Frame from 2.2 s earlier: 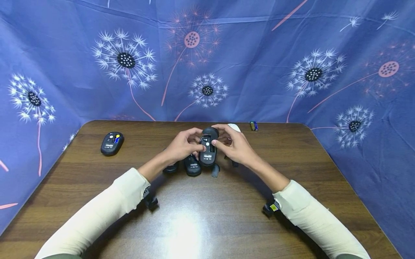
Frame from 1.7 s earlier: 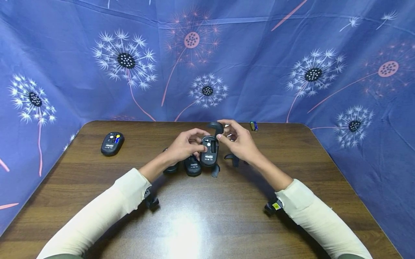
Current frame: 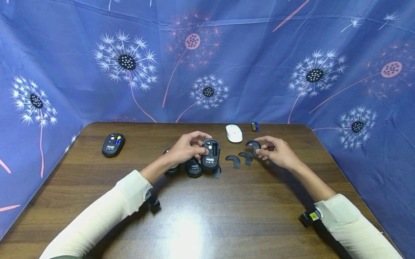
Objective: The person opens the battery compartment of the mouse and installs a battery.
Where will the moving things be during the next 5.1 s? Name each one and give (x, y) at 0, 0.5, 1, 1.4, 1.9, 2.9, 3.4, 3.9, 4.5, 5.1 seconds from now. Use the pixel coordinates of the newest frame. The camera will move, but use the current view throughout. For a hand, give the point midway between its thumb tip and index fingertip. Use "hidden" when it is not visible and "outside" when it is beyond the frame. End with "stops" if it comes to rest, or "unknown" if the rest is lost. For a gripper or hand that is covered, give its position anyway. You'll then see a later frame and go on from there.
black battery cover: (255, 145) (260, 152) stops
blue battery: (257, 127) (257, 127) (257, 127) (257, 127) (257, 127) (257, 127) (257, 127) (257, 127) (263, 123) (269, 127)
right hand: (261, 146) (265, 154) (267, 156) (267, 157) (267, 154) (267, 134) (264, 128) (262, 127) (268, 123) (274, 125)

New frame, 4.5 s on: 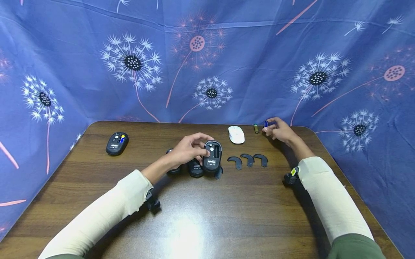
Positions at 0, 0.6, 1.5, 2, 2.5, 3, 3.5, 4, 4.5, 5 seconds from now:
blue battery: (266, 124) (271, 129) (263, 137) (250, 140) (232, 141) (221, 145) (218, 148) (218, 149) (221, 150) (218, 148)
right hand: (271, 125) (277, 127) (266, 137) (253, 140) (236, 142) (223, 146) (221, 148) (221, 142) (222, 143) (219, 140)

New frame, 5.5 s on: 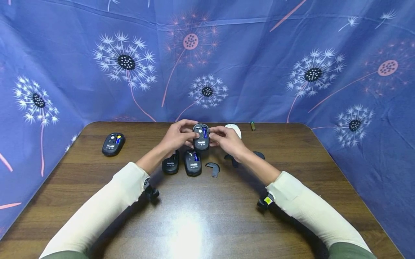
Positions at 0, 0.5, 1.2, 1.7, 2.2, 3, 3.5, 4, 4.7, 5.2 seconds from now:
black wireless mouse: (201, 137) (195, 135) (192, 138) stops
blue battery: (205, 132) (199, 130) (196, 134) stops
left hand: (201, 130) (195, 128) (191, 132) (191, 134) (195, 127) (217, 138) (224, 139) (231, 139) (231, 142) (230, 142)
right hand: (212, 133) (205, 131) (203, 134) (204, 136) (209, 133) (225, 132) (241, 128) (244, 132) (241, 136) (239, 139)

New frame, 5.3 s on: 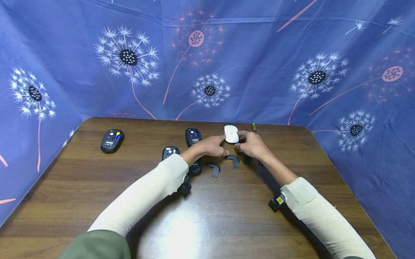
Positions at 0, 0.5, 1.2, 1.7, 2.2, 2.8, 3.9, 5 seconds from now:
white wireless mouse: (231, 134) (232, 134) (234, 134) (233, 137) (229, 142) (228, 143) stops
white battery cover: hidden hidden (235, 130) (235, 129) (232, 133) (231, 134) (235, 124) (243, 154)
left hand: (231, 143) (231, 142) (232, 137) (233, 134) (233, 134) (231, 135) stops
right hand: (240, 139) (241, 135) (242, 131) (241, 132) (238, 137) (234, 136) (239, 126) (246, 156)

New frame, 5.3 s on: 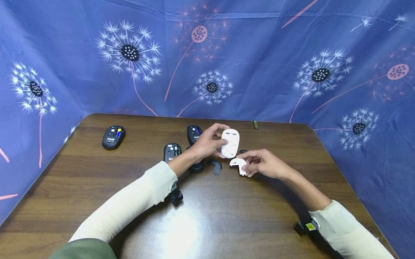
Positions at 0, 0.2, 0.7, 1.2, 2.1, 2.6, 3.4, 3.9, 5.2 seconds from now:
white battery cover: (240, 163) (238, 169) (235, 171) stops
right hand: (244, 165) (241, 169) (240, 174) (240, 174) (261, 136) (262, 127) (259, 124) (262, 125) (257, 131)

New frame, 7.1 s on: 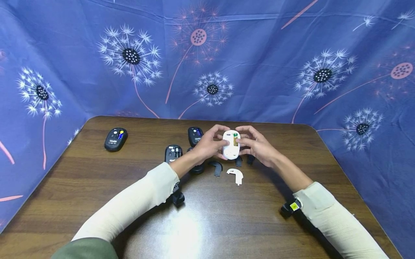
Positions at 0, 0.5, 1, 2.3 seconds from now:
white wireless mouse: (231, 145) (231, 144) (231, 143) (231, 136)
green and gold battery: (235, 140) (236, 140) (236, 140) (234, 132)
left hand: (234, 137) (235, 136) (235, 135) (228, 130)

